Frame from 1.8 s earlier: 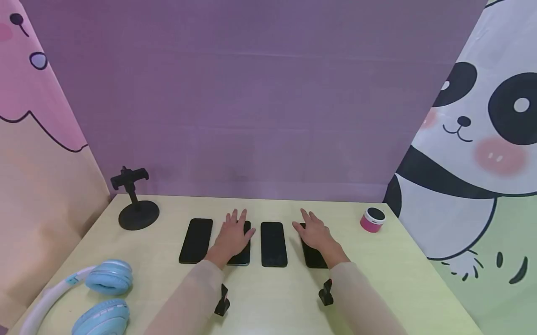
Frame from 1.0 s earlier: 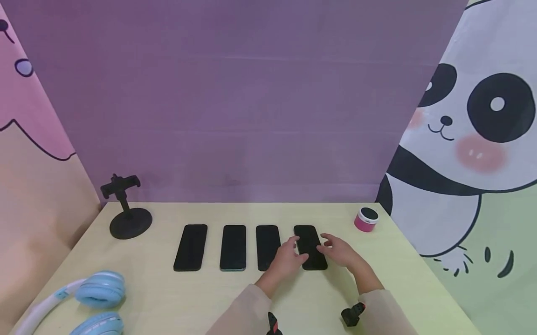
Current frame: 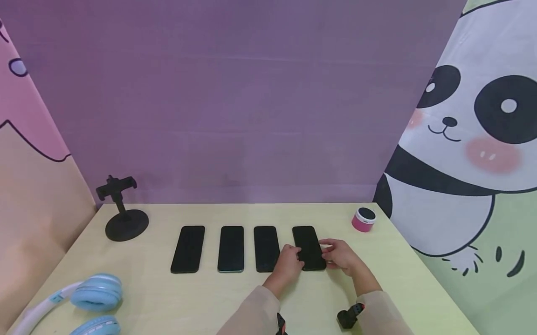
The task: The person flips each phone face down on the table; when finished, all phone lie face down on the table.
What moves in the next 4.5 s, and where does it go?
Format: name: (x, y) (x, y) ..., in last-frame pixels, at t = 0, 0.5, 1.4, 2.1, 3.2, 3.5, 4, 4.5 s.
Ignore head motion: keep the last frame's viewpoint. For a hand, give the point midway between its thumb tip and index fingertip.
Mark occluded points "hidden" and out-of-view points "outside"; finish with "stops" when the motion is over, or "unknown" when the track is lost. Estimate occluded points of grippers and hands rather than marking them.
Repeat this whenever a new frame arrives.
left hand: (311, 252) (311, 252) (322, 238) (318, 236) (310, 247) (309, 247) (308, 249) (277, 243)
right hand: (329, 246) (328, 243) (323, 236) (320, 241) (320, 247) (321, 248) (321, 245) (293, 246)

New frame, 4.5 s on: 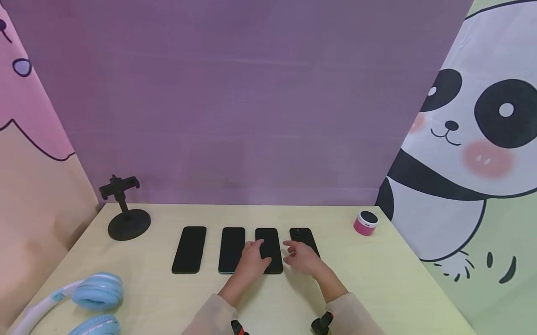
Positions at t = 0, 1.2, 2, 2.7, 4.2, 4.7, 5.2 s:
left hand: (278, 245) (272, 254) (286, 239) (285, 238) (269, 249) stops
right hand: (294, 248) (288, 247) (287, 238) (286, 238) (283, 253) stops

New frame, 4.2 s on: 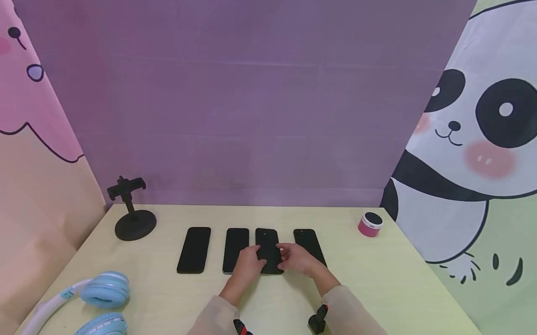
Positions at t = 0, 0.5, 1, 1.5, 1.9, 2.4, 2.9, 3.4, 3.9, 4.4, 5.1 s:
left hand: (273, 250) (273, 253) (273, 253) (241, 244) (236, 251) (239, 252) (238, 253) (242, 253) (254, 244) (254, 241) (252, 238)
right hand: (287, 253) (288, 254) (287, 252) (264, 247) (257, 249) (257, 251) (258, 250) (258, 248) (259, 240) (256, 239) (253, 238)

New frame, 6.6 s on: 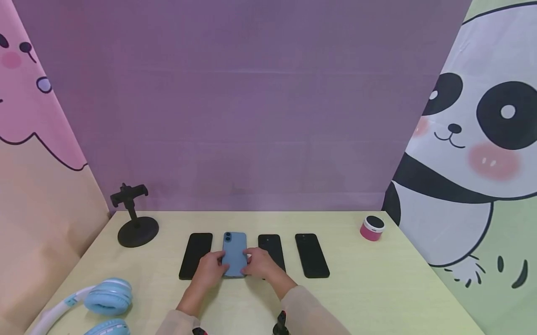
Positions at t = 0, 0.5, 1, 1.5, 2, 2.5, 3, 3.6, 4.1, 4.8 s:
left hand: (238, 255) (238, 256) (231, 252) (202, 250) (197, 259) (197, 260) (205, 255) (211, 248) stops
right hand: (254, 258) (253, 258) (251, 253) (225, 251) (217, 256) (217, 256) (215, 251) (214, 244) (213, 244) (211, 251)

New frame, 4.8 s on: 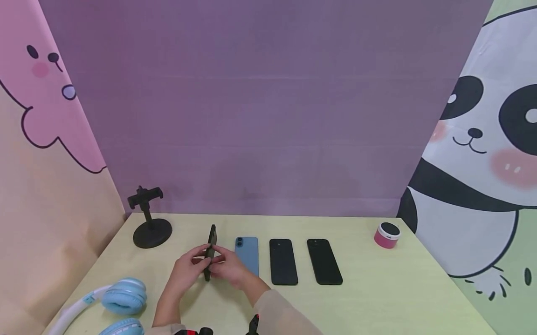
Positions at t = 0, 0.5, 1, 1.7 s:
left hand: (222, 248) (209, 251) (206, 257) (206, 262)
right hand: (223, 253) (224, 258) (222, 263) (223, 264)

